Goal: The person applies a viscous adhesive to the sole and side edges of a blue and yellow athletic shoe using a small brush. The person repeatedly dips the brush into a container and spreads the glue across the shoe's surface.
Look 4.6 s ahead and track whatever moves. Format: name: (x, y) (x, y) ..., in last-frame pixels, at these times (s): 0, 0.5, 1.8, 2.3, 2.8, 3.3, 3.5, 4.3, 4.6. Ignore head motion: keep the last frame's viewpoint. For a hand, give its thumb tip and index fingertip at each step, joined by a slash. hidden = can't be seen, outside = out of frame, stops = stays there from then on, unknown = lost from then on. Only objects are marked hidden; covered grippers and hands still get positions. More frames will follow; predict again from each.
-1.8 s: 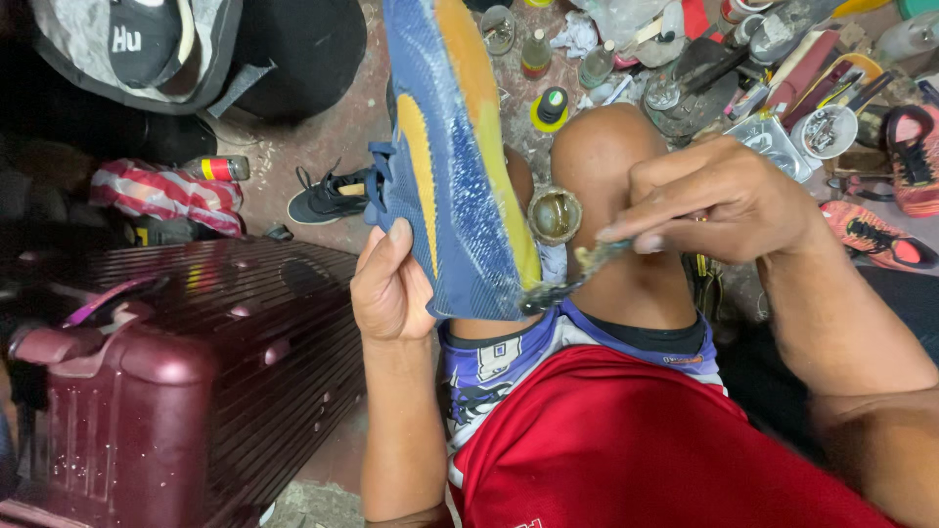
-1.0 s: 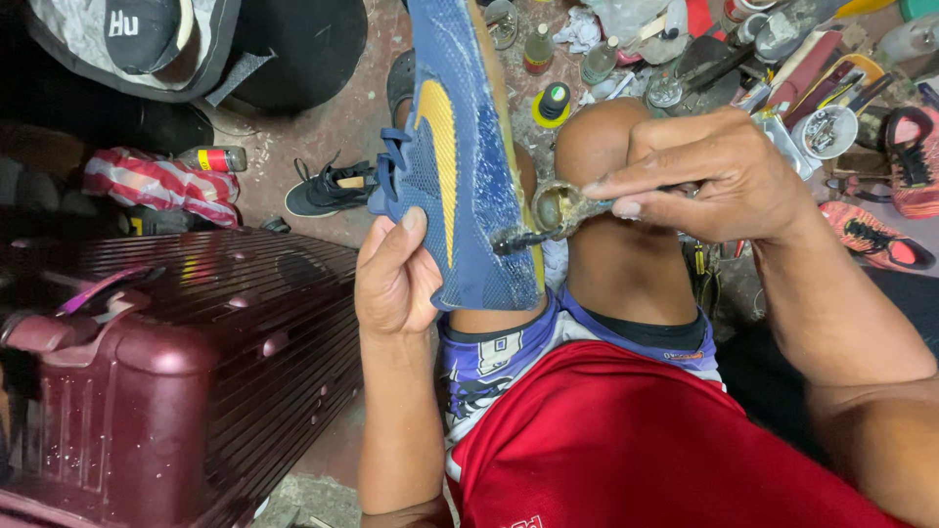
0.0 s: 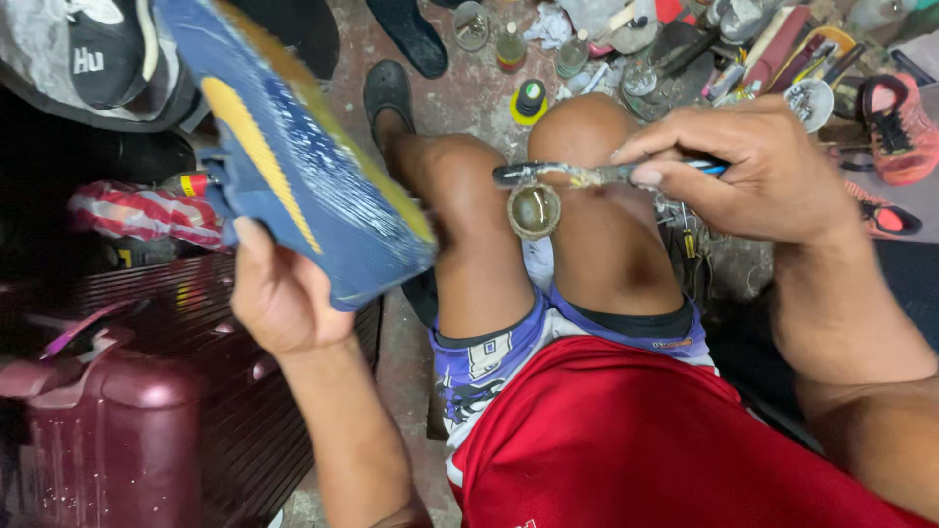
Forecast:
blue and yellow athletic shoe: (301, 161) (305, 188) (349, 137) (366, 144) (379, 153) (377, 169) (376, 174) (385, 133) (367, 161)
glue-covered toothbrush: (605, 175) hidden (552, 238) (542, 206) (526, 177) (531, 203) (531, 206) (487, 168) (541, 216)
left hand: (249, 228)/(276, 154) (284, 211)/(284, 184) (374, 265)/(313, 141) (385, 276)/(321, 153) (379, 291)/(333, 158) (368, 263)/(339, 150) (363, 253)/(343, 147) (322, 248)/(334, 138) (320, 234)/(318, 142)
right hand: (632, 180)/(621, 159) (548, 207)/(566, 199) (586, 237)/(566, 216) (576, 206)/(554, 191) (558, 182)/(536, 153) (565, 204)/(543, 180) (568, 204)/(546, 182) (524, 184)/(508, 160) (583, 218)/(556, 200)

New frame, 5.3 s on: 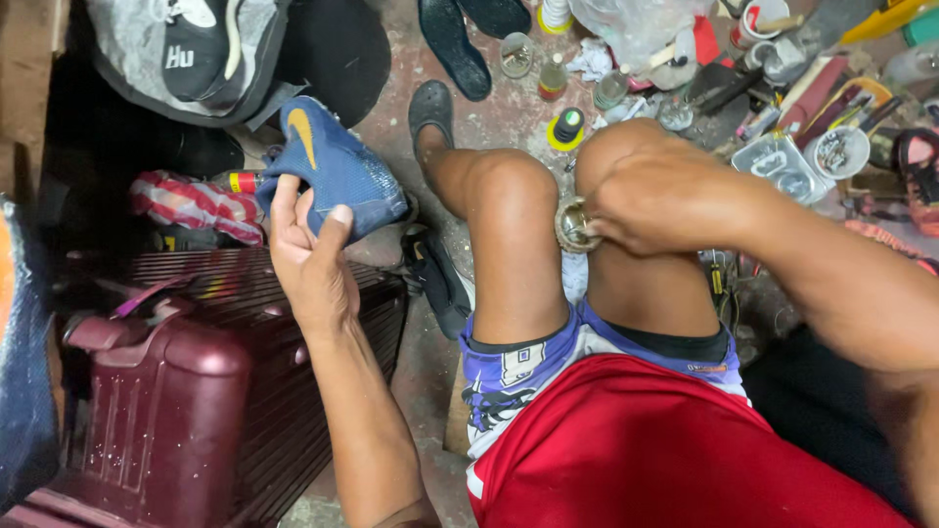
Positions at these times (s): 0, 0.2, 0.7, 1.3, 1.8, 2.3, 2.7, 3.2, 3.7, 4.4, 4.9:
blue and yellow athletic shoe: (330, 173) (321, 166) (310, 164) (287, 203) (361, 225) (368, 221) (350, 223) (321, 229) (331, 243) (352, 241) (346, 242)
glue-covered toothbrush: (590, 226) (634, 226) (652, 231) (534, 219) (469, 254) (474, 238) (464, 233) (455, 221) (494, 199) (520, 207) (507, 233)
left hand: (350, 214)/(299, 157) (353, 213)/(286, 158) (303, 185)/(236, 146) (238, 209)/(138, 149) (253, 216)/(219, 147) (281, 219)/(238, 153) (294, 232)/(228, 166) (325, 254)/(228, 188) (359, 293)/(263, 241) (394, 328)/(313, 285) (387, 315)/(307, 268)
right hand: (605, 229)/(622, 221) (662, 219)/(652, 214) (696, 226)/(668, 217) (579, 248)/(558, 202) (516, 280)/(491, 246) (513, 264)/(491, 230) (502, 259)/(478, 223) (499, 252)/(478, 214) (524, 231)/(515, 182) (552, 224)/(532, 192) (550, 233)/(526, 210)

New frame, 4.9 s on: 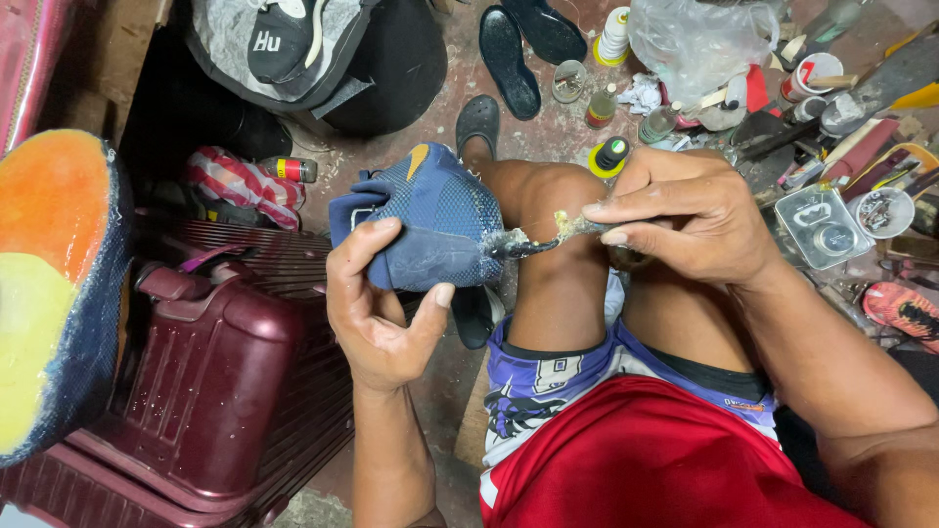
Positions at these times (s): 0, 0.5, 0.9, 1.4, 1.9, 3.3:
blue and yellow athletic shoe: (423, 217) (400, 207) (410, 193) (408, 197) (388, 201) (341, 205)
glue-covered toothbrush: (572, 230) (563, 190) (454, 270) (481, 230) (514, 202) (634, 240)
left hand: (448, 292)/(385, 235) (383, 280)/(313, 208) (354, 268)/(281, 198) (353, 251)/(284, 196) (319, 266)/(246, 210) (362, 254)/(222, 182)
right hand: (613, 235)/(596, 209) (589, 218)/(572, 183) (504, 281)/(480, 250) (526, 249)/(495, 213) (536, 230)/(516, 197) (641, 243)/(665, 238)

